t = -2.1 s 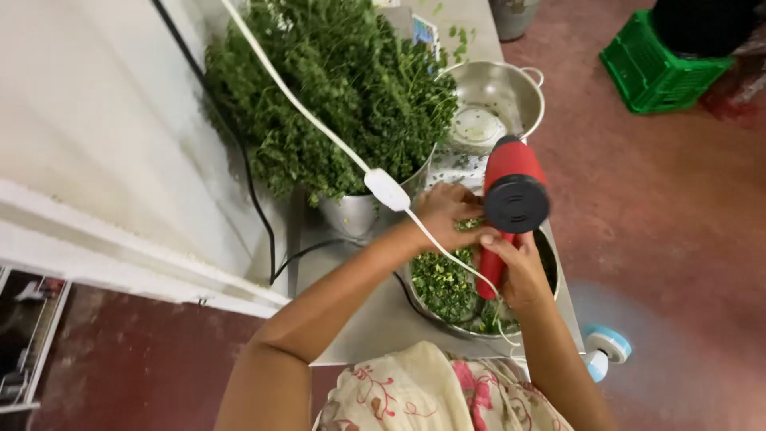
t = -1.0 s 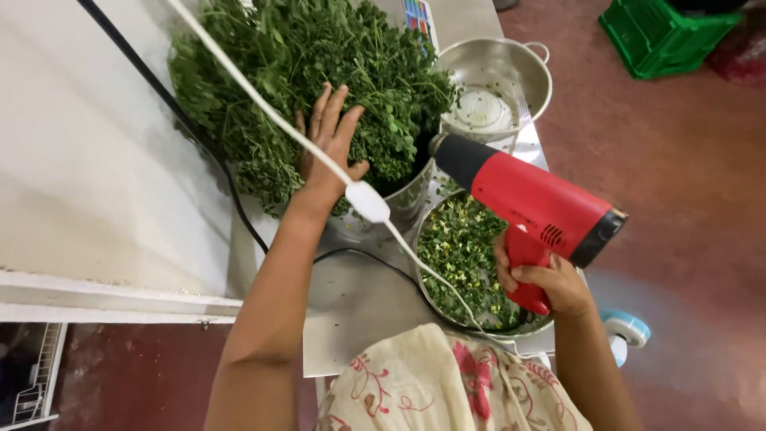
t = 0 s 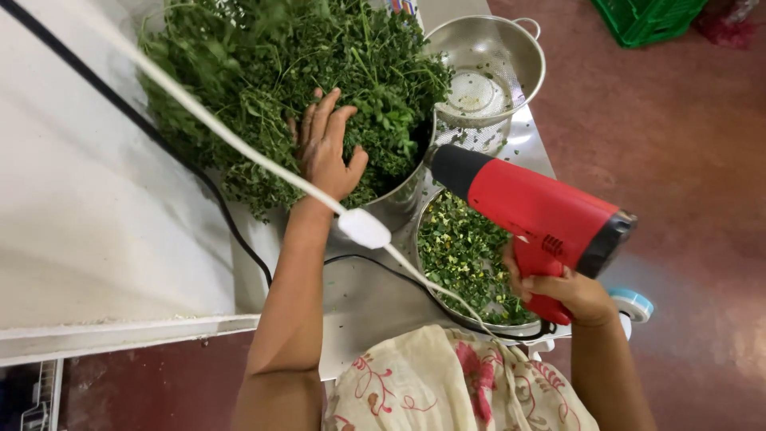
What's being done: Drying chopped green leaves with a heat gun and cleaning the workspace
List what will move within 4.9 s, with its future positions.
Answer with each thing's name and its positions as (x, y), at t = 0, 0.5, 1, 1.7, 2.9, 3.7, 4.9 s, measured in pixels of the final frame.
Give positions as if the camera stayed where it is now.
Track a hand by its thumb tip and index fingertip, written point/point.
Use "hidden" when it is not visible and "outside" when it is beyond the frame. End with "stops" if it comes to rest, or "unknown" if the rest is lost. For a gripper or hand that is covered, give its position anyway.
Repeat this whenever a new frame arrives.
red and black heat gun: (536, 213) (572, 209) (545, 216) (530, 211) (525, 213) (527, 209) (520, 212)
right hand: (512, 279)/(507, 271) (547, 286)/(541, 273) (532, 291)/(522, 272) (519, 288)/(508, 269) (511, 289)/(510, 280) (510, 286)/(512, 277) (502, 285)/(502, 274)

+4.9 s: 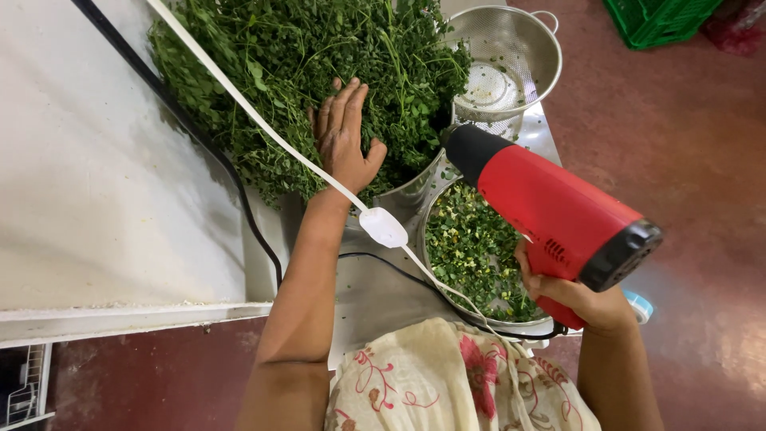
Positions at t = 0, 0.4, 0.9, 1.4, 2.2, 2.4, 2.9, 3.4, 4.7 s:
red and black heat gun: (547, 207) (547, 206) (551, 205) (548, 201) (546, 208) (548, 209) (558, 222) (559, 208) (564, 196)
bunch of leafy green stems: (308, 84) (308, 84) (308, 84) (308, 84) (308, 84) (308, 84) (307, 63) (301, 67) (300, 71)
left hand: (375, 141)/(367, 90) (377, 140)/(367, 91) (377, 139)/(368, 90) (376, 140)/(365, 87) (385, 125)/(365, 73) (424, 52)/outside (440, 114)/(425, 75) (350, 124)/(353, 114) (341, 165)/(344, 160)
right hand: (525, 281)/(524, 270) (525, 280)/(525, 271) (527, 279)/(525, 264) (524, 277)/(522, 264) (524, 284)/(523, 264) (532, 291)/(527, 276) (545, 304)/(540, 292) (530, 284)/(532, 280) (525, 273)/(528, 269)

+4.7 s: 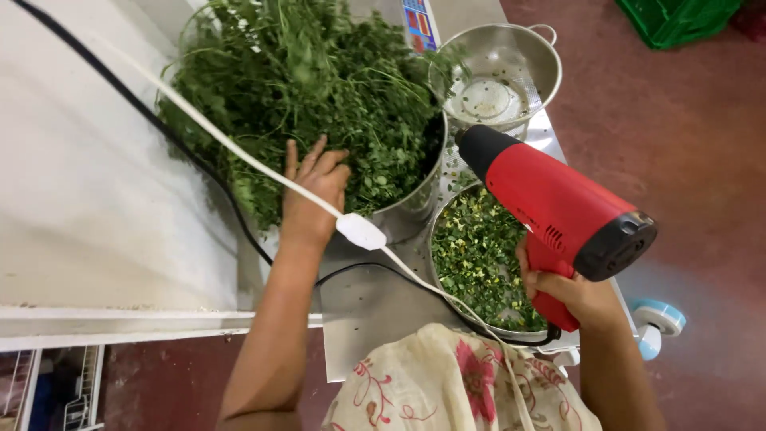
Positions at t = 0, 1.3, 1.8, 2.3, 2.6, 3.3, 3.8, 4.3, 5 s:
red and black heat gun: (549, 201) (538, 215) (538, 219) (531, 222) (530, 217) (540, 211) (536, 206) (542, 201) (537, 212)
left hand: (345, 183)/(347, 179) (359, 174)/(361, 160) (359, 173)/(359, 160) (359, 173)/(360, 160) (360, 173)/(360, 160) (360, 173)/(360, 161) (369, 171)/(369, 161) (397, 211)/(398, 199) (368, 184)/(368, 177)
right hand: (517, 278)/(519, 274) (514, 287)/(514, 283) (512, 286)/(510, 277) (511, 291)/(514, 292) (507, 288)/(510, 287) (506, 279)/(508, 272) (496, 274)/(496, 267) (501, 267)/(498, 259) (501, 279)/(503, 269)

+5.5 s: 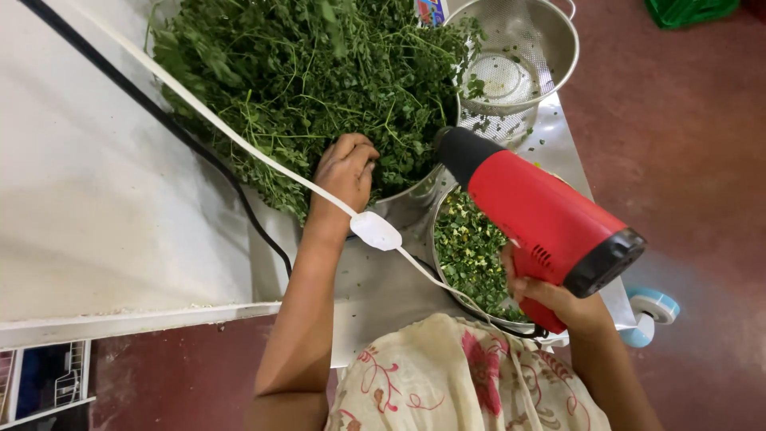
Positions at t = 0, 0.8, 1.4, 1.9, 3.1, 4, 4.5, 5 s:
red and black heat gun: (535, 214) (530, 222) (553, 210) (563, 193) (602, 195) (551, 190) (409, 194) (368, 206)
left hand: (374, 166)/(376, 158) (371, 165)/(374, 160) (372, 167)/(373, 161) (376, 166)/(376, 158) (373, 163)/(374, 157) (406, 228)/(405, 213) (417, 291)/(406, 245) (362, 290)/(371, 276)
right hand: (501, 282)/(499, 277) (506, 292)/(505, 290) (509, 276)/(504, 265) (512, 262)/(508, 253) (538, 259)/(536, 238) (504, 266)/(490, 247) (399, 270)/(399, 207) (418, 172)/(449, 109)

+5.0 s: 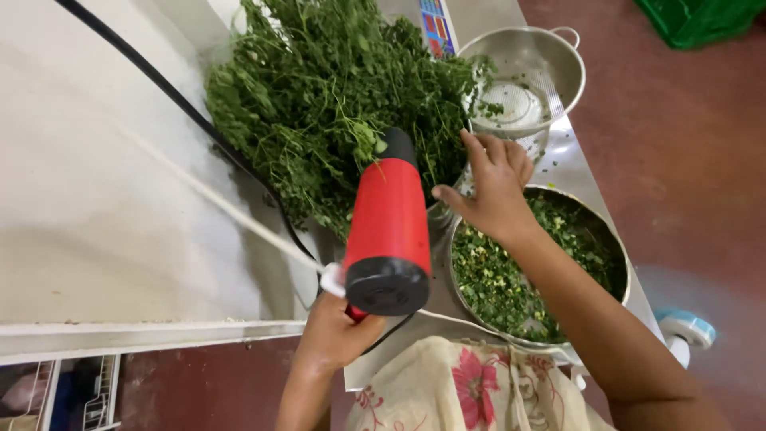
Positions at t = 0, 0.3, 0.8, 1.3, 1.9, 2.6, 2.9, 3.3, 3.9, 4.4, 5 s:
red and black heat gun: (388, 223) (402, 203) (389, 222) (362, 225) (366, 220) (369, 204) (370, 206) (367, 203) (368, 198) (375, 215) (387, 257)
bunch of leafy green stems: (337, 110) (337, 110) (344, 102) (347, 97) (341, 98) (345, 102) (350, 98) (350, 98) (350, 98) (350, 98) (332, 112)
left hand: (383, 302)/(391, 289) (386, 282)/(365, 222) (383, 306)/(386, 291) (356, 318)/(325, 254) (360, 305)/(337, 241) (376, 300)/(375, 289) (370, 301)/(371, 299) (372, 298)/(368, 304) (374, 297)/(369, 305) (370, 305)/(372, 307) (354, 350)/(356, 335)
right hand: (433, 191)/(461, 133) (443, 167)/(445, 163) (467, 132)/(468, 102) (453, 113)/(460, 88) (455, 145)/(449, 128) (470, 146)/(471, 102) (481, 173)/(494, 130) (485, 191)/(497, 156) (490, 196)/(495, 171) (454, 175)/(489, 123) (366, 97)/(360, 30)

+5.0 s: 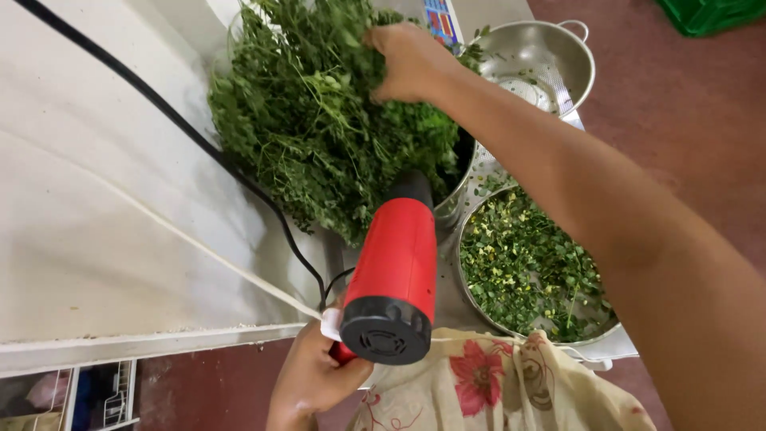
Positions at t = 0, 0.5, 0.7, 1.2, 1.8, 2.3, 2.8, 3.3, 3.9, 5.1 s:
red and black heat gun: (395, 261) (421, 239) (419, 228) (368, 223) (339, 240) (322, 257) (356, 281) (315, 252) (303, 250) (404, 240)
bunch of leafy green stems: (337, 115) (325, 116) (322, 114) (335, 108) (335, 108) (341, 117) (330, 119) (327, 127) (331, 127) (340, 129)
large steel pot: (433, 186) (433, 186) (433, 186) (433, 186) (409, 185) (400, 213) stops
left hand: (363, 355)/(366, 340) (395, 325)/(395, 278) (403, 306)/(396, 272) (375, 298)/(377, 279) (358, 309)/(364, 296) (338, 330)/(340, 313) (351, 367)/(344, 370) (338, 322)/(339, 309) (329, 321)/(331, 307) (394, 318)/(394, 301)
right hand: (371, 100)/(364, 32) (329, 144)/(339, 75) (328, 167)/(328, 103) (482, 89)/(455, 41) (473, 95)/(432, 86) (473, 146)/(478, 135) (370, 147)/(345, 85) (372, 147)/(356, 76) (434, 103)/(425, 85) (449, 115)/(443, 119)

